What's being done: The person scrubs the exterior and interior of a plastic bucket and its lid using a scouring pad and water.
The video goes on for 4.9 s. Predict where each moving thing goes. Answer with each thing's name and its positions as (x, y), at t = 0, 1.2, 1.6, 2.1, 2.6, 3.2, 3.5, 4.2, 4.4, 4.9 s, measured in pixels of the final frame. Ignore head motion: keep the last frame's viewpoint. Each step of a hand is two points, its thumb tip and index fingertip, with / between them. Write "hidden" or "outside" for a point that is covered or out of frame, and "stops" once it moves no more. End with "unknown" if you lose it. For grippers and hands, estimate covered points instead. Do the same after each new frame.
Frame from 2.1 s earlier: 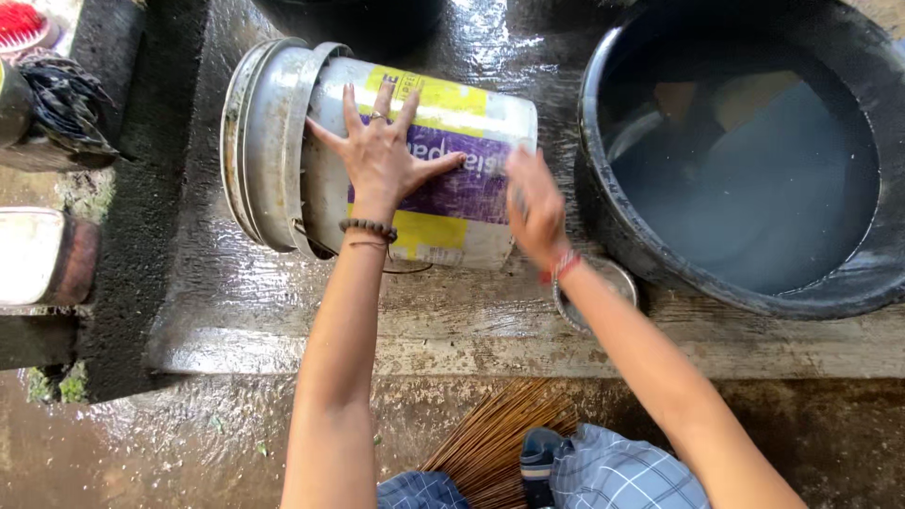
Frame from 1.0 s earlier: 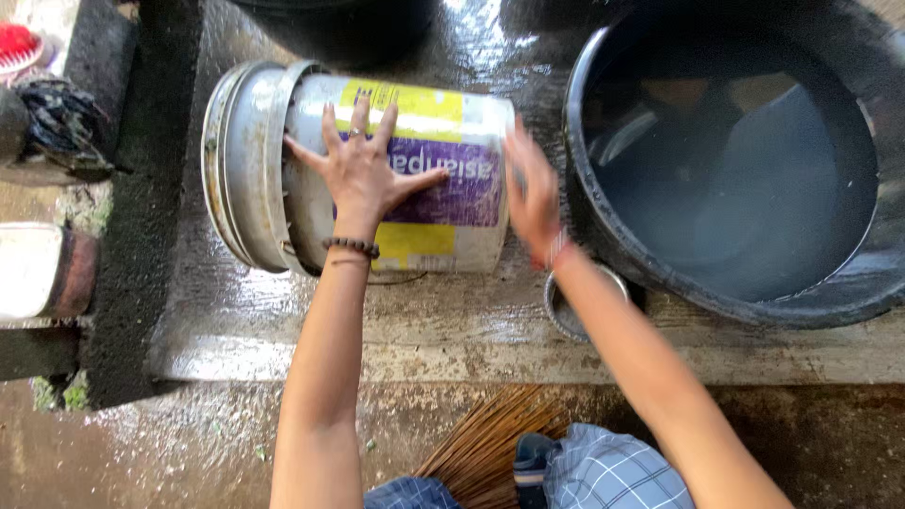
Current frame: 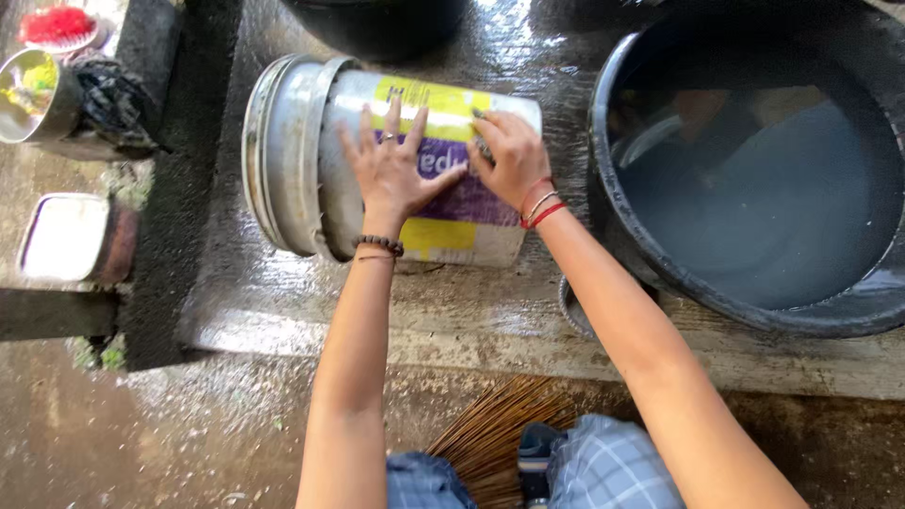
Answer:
white plastic paint bucket: (392, 164) (372, 200) (386, 195) (390, 201) (401, 192) stops
steel wool scouring pad: (484, 144) (541, 148) (536, 165) (384, 126) (491, 178) (532, 201) (521, 255) (543, 133) (548, 211) (547, 188)
left hand: (465, 172)/(424, 105) (308, 196)/(217, 155) (314, 167)/(247, 101) (325, 179)/(256, 123) (347, 160)/(311, 115) (460, 170)/(431, 121) (468, 172)/(430, 120) (483, 194)/(439, 118) (482, 194)/(435, 115) (484, 206)/(434, 119)
right hand: (475, 137)/(481, 120) (518, 144)/(530, 145) (516, 167)/(536, 150) (371, 124)/(371, 109) (482, 188)/(471, 163) (527, 202)/(521, 176) (509, 241)/(510, 213) (540, 136)/(547, 105) (540, 203)/(547, 169) (544, 181)/(553, 154)

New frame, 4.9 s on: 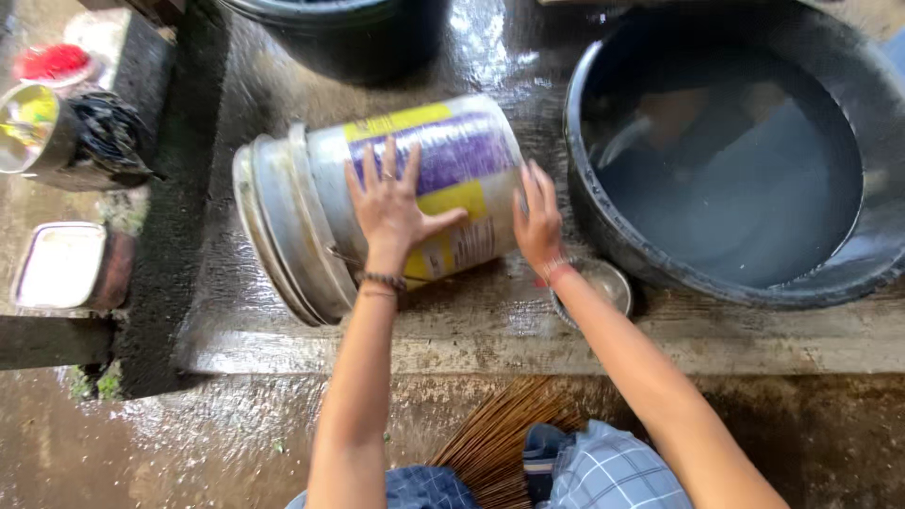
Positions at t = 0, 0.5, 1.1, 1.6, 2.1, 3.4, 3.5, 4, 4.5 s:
white plastic paint bucket: (382, 205) (405, 228) (361, 192) (381, 196) (389, 193) (344, 248) stops
steel wool scouring pad: (523, 201) (540, 203) (476, 125) hidden hidden (523, 177) (494, 172) (405, 175) (410, 160)
left hand: (465, 218)/(414, 140) (360, 213)/(345, 202) (265, 272)/(297, 272) (497, 266)/(496, 269) (495, 265)/(476, 260) (434, 271)/(373, 181) (427, 299)/(377, 183) (419, 304)/(372, 187) (419, 310)/(371, 191)
right hand: (519, 194)/(526, 169) (515, 202)/(539, 195) (458, 131)/(471, 109) (382, 274)/(403, 203) (343, 276)/(357, 271) (509, 196)/(513, 168) (478, 179)/(485, 155) (403, 193)/(393, 163) (403, 172)/(403, 146)

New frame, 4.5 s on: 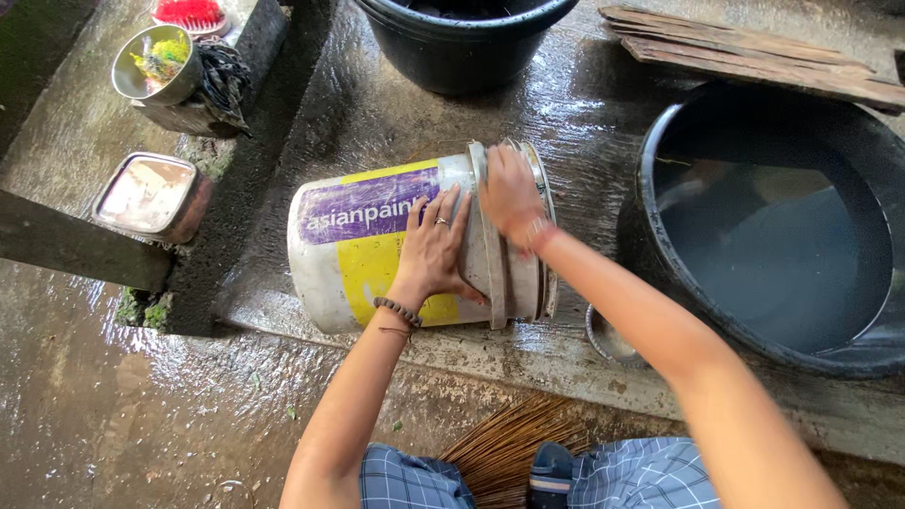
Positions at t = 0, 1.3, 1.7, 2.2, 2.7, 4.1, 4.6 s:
white plastic paint bucket: (421, 239) (441, 243) (453, 239) stops
steel wool scouring pad: (495, 173) (515, 248) (542, 250) (545, 254) (543, 270) (543, 252) (548, 258)
left hand: (479, 307)/(463, 190) (479, 204)/(427, 164) (507, 229)/(445, 164) (502, 210)/(451, 169) (522, 223)/(512, 160) (511, 208)/(508, 165) (505, 200)/(502, 160)
right hand: (486, 182)/(491, 159) (518, 262)/(496, 229) (533, 256)/(529, 226) (541, 254)/(539, 231) (537, 263)/(545, 237) (537, 244)/(539, 216) (543, 256)/(549, 226)

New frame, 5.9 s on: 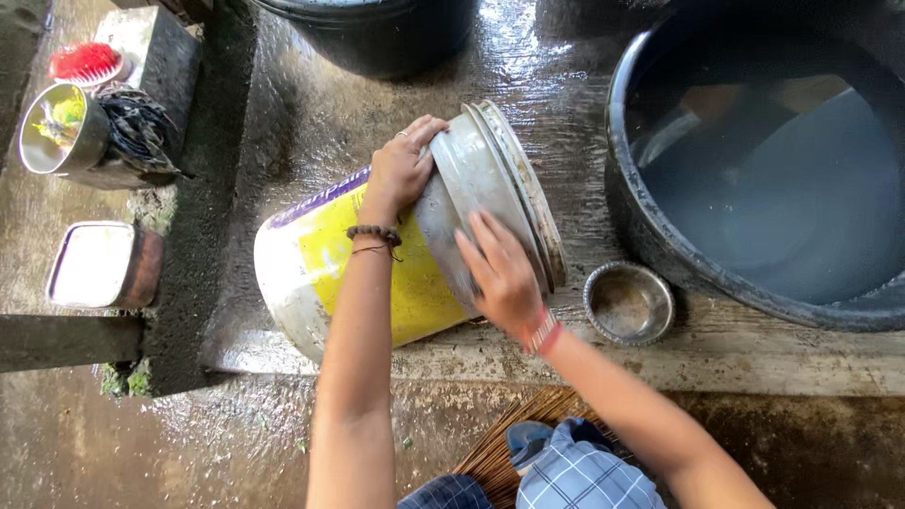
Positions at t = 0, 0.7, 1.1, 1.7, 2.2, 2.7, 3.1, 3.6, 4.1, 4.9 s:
white plastic paint bucket: (410, 238) (403, 233) (404, 243) (402, 240) (398, 240) (398, 230) (399, 220) (412, 223) (431, 224) (423, 225)
steel wool scouring pad: (481, 266) (462, 204) (477, 274) (473, 263) (482, 274) (483, 291) (490, 254) (494, 252) (479, 170) (488, 221)
left hand: (433, 146)/(444, 124) (433, 153)/(442, 127) (430, 153)/(441, 129) (428, 150)/(437, 123) (421, 149)/(432, 123) (419, 138)/(428, 119) (450, 197)/(452, 150) (434, 154)/(440, 123) (457, 189)/(433, 132) (464, 221)/(420, 139)
right hand: (470, 267)/(459, 229) (449, 209)/(442, 173) (468, 267)/(454, 231) (473, 272)/(454, 231) (476, 271)/(484, 225) (497, 291)/(459, 254) (490, 254)/(474, 228) (495, 257)/(478, 229) (453, 171)/(455, 134) (489, 239)/(469, 195)

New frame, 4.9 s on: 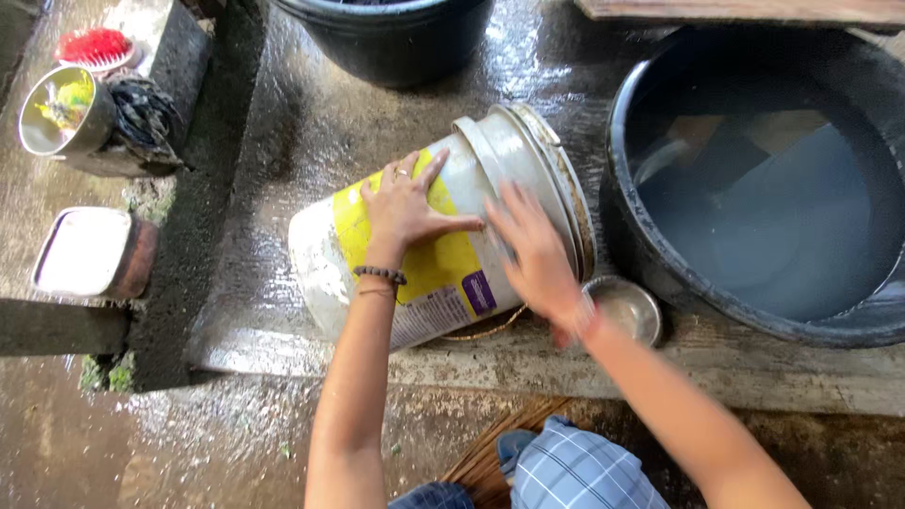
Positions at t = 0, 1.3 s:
steel wool scouring pad: (506, 233) (524, 246)

